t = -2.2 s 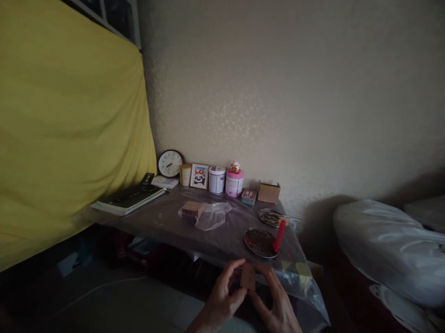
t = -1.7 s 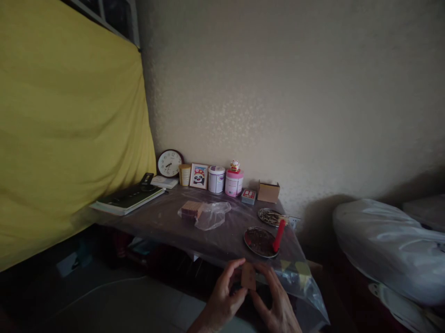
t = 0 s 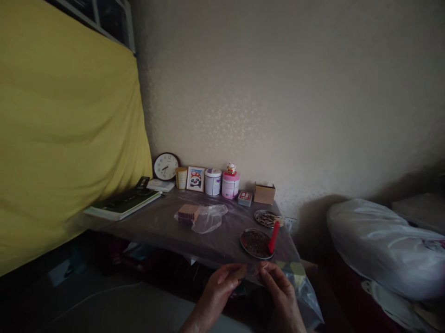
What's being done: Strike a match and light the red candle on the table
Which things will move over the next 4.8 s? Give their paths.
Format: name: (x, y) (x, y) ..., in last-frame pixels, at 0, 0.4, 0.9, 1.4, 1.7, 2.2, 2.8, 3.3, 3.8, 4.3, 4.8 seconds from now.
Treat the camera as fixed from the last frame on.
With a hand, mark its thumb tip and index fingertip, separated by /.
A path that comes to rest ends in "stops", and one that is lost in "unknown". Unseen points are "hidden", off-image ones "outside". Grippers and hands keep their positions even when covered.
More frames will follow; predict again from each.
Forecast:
wooden matchstick: (257, 271) (257, 273) (256, 271) (256, 270) (253, 269) (252, 267) (251, 267) (251, 267) (251, 268) (257, 259) hidden
left hand: (237, 278)/(244, 267) (240, 281)/(246, 269) (239, 278)/(242, 267) (236, 275)/(239, 264) (235, 272)/(238, 264) (238, 271)/(241, 268) (238, 272)/(239, 267) (239, 273)/(241, 271) (239, 274)/(240, 270) (234, 271)/(237, 269) (240, 268)/(244, 269)
right hand: (262, 272)/(260, 268) (262, 270)/(260, 267) (261, 270)/(259, 267) (260, 269)/(258, 267) (258, 267)/(256, 270) (256, 264)/(254, 269) (255, 265)/(253, 269) (255, 265)/(254, 269) (256, 264)/(254, 268) (261, 264)/(261, 263) (256, 279)/(253, 269)

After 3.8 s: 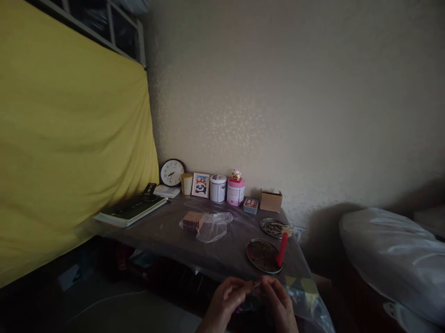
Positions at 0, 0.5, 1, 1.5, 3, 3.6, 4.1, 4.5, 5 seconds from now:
wooden matchstick: (257, 285) (264, 275) hidden hidden (270, 284) hidden hidden hidden hidden
right hand: (262, 281)/(261, 284) (269, 281)/(268, 280) (263, 298)/(260, 286) (266, 300)/(262, 287) (278, 292)/(275, 285) (267, 299)/(262, 293) (265, 301)/(258, 290) (270, 301)/(264, 293) (274, 304)/(269, 295)

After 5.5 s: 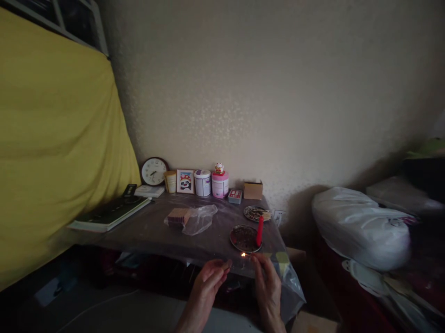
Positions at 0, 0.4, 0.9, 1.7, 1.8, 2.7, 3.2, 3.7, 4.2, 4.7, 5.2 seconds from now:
small brown matchbox: (225, 266) (213, 263) (204, 264) (200, 265) (200, 264) (204, 266) (222, 251) (218, 255) stops
wooden matchstick: (248, 255) (249, 254) (251, 250) (266, 232) (267, 228) (274, 217) (276, 218) (271, 220) stops
left hand: (220, 268)/(224, 262) (209, 265)/(211, 260) (198, 267)/(202, 261) (193, 266)/(198, 259) (193, 266)/(198, 260) (197, 265)/(202, 261) (214, 251)/(221, 246) (211, 255)/(217, 251) stops
right hand: (255, 262)/(253, 258) (258, 259)/(254, 256) (259, 256)/(255, 257) (274, 235)/(272, 235) (276, 232)/(274, 231) (281, 220)/(281, 220) (283, 222)/(285, 223) (278, 224)/(279, 224) stops

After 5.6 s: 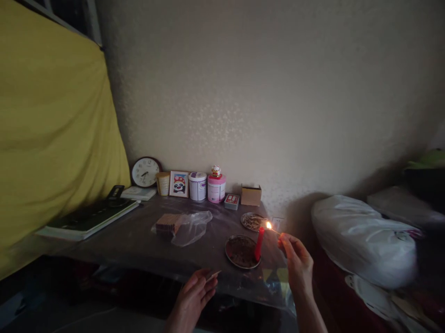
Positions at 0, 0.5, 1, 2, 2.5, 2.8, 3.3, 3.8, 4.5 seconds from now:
right hand: (283, 238)/(281, 238) (282, 238)/(282, 239) (281, 236)/(281, 235) (281, 233)/(280, 234) (279, 233)/(278, 235) (280, 232)/(277, 235) (275, 233)/(272, 235) stops

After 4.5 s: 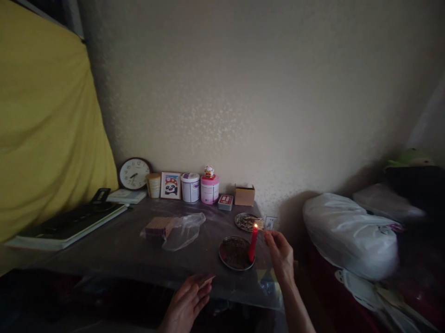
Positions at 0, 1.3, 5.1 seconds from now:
small brown matchbox: (207, 280) (206, 281) (222, 301)
wooden matchstick: (260, 229) (291, 223) hidden
left hand: (197, 282)/(205, 274) (197, 283)/(205, 276) (223, 309)/(224, 296)
right hand: (266, 233)/(264, 235) (294, 228)/(285, 231) (221, 315)/(225, 302)

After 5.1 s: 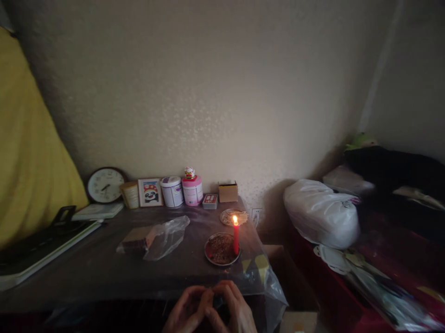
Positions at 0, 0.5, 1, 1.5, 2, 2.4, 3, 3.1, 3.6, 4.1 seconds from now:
left hand: (207, 305)/(209, 292) (205, 302)/(206, 293) (204, 308)/(204, 292) (201, 311)/(203, 292) stops

